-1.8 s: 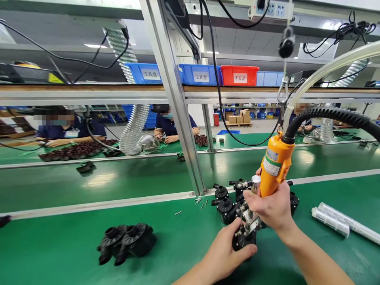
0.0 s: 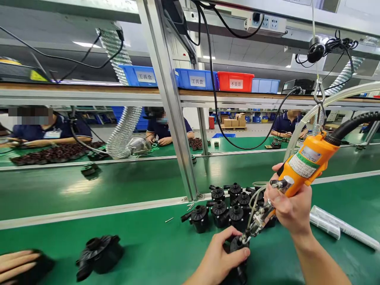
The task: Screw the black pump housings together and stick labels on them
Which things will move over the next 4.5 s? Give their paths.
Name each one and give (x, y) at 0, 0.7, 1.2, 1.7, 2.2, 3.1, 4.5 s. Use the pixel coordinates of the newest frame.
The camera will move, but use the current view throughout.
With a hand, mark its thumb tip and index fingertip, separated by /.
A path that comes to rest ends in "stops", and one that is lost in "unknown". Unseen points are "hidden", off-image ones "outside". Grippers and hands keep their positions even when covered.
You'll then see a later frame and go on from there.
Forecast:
orange electric screwdriver: (298, 170) (265, 175) (298, 172) (290, 174) (276, 177) (302, 174) (293, 172)
left hand: (247, 252)/(240, 244) (247, 255)/(245, 245) (238, 265)/(239, 235) (244, 261)/(239, 239) (245, 260)/(240, 240) (238, 272)/(239, 231) (242, 257)/(229, 244)
right hand: (265, 190)/(276, 171) (234, 202)/(248, 183) (265, 187)/(278, 171) (257, 194)/(270, 174) (247, 200)/(260, 183) (265, 193)/(279, 174) (261, 186)/(276, 170)

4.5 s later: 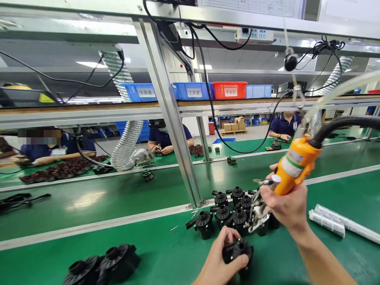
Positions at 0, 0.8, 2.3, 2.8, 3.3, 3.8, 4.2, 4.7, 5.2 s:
orange electric screwdriver: (289, 173) (290, 173) hidden (293, 170) (273, 177) (278, 176) (300, 173) (268, 179) (278, 176)
black pump housing: (240, 258) (245, 258) (216, 239) stops
black pump housing: (119, 263) (119, 263) outside (248, 254) (247, 256) (247, 266) (248, 260) stops
left hand: (248, 260)/(235, 248) (252, 269)/(247, 244) outside/(191, 264) (251, 266)/(249, 243) (251, 266)/(249, 243) (252, 266)/(242, 262) (250, 272)/(247, 250) (252, 272)/(251, 248) unknown

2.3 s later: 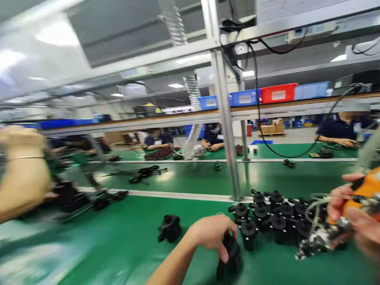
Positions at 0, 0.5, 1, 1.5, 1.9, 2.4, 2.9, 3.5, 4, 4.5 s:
orange electric screwdriver: hidden (363, 181) (330, 183) (336, 184) (375, 186) (324, 185) (337, 184) (367, 188) (322, 187) (346, 184)
black pump housing: (230, 255) (295, 252) (294, 254) (294, 265) (296, 259) (295, 256) (295, 257) (295, 258) (294, 260) (292, 266)
left hand: (227, 265)/(236, 242) (293, 270)/(290, 247) (293, 270)/(289, 246) (294, 270)/(282, 262) (292, 276)/(288, 253) (294, 276)/(293, 252) unknown

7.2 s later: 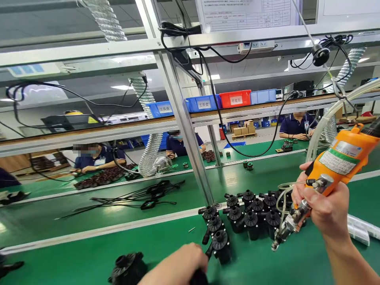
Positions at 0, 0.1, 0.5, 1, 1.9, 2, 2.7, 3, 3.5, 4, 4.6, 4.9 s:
orange electric screwdriver: (330, 169) (326, 169) (300, 176) (297, 174) (283, 178) (304, 173) (297, 175) (279, 180) (279, 177) (297, 172) (297, 177) (295, 179)
black pump housing: (198, 277) (229, 281) (257, 254) (259, 250) (261, 260) (258, 258) (259, 252) (257, 253) (259, 254) (255, 256) stops
left hand: outside/(201, 275) outside (267, 251)/(267, 241) (268, 250)/(267, 242) (264, 255)/(257, 255) (261, 262)/(256, 247) (263, 260)/(261, 239) (266, 261)/(262, 239) (265, 259)/(258, 248) (261, 268)/(259, 232) (265, 270)/(261, 236) (266, 270)/(263, 238)
right hand: (298, 187)/(302, 172) (293, 191)/(299, 173) (274, 198)/(281, 177) (272, 195)/(280, 177) (260, 195)/(271, 179) (272, 191)/(282, 176) (270, 198)/(278, 180) (254, 202)/(265, 188) (257, 196)/(267, 182) (271, 197)/(279, 177) (266, 205)/(276, 182) (262, 205)/(273, 183)

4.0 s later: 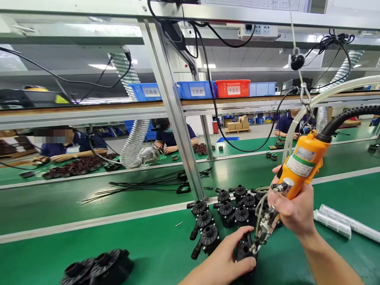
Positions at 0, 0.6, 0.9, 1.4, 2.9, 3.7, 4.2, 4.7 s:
orange electric screwdriver: (296, 170) (295, 175) (293, 176) (278, 178) (288, 171) (289, 172) (303, 172) (318, 172)
black pump housing: (245, 253) (244, 255) (244, 254) (242, 253) (243, 248) (231, 250) (218, 239) (218, 239)
black pump housing: (112, 268) (112, 268) (112, 268) (112, 268) (112, 268) (112, 268) outside (239, 274)
left hand: (250, 265)/(250, 228) (254, 267)/(251, 233) (255, 267)/(253, 235) (255, 268)/(253, 239) (250, 253)/(252, 235) (239, 251)/(239, 238) (123, 256)/(132, 245) outside/(248, 260)
right hand: (267, 194)/(276, 174) (262, 203)/(273, 179) (258, 203)/(269, 180) (249, 208)/(260, 187) (259, 192)/(269, 175) (259, 193)/(272, 175) unknown

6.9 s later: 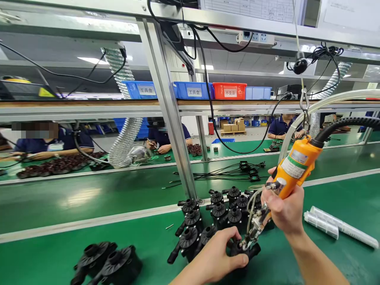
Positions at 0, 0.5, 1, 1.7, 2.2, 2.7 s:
orange electric screwdriver: (291, 171) (264, 176) (279, 177) (287, 180) (259, 183) (270, 183)
black pump housing: (242, 255) (241, 251) (244, 266) (245, 265) (243, 266) (248, 273)
left hand: (244, 264)/(240, 248) (245, 266)/(246, 246) (248, 279)/(229, 275) outside/(251, 248) outside/(257, 242) (254, 280)/(242, 254)
right hand: (262, 191)/(270, 175) (237, 199)/(250, 186) (251, 197)/(263, 180) (254, 204)/(266, 184) (234, 215)/(248, 194) (243, 206)/(256, 189)

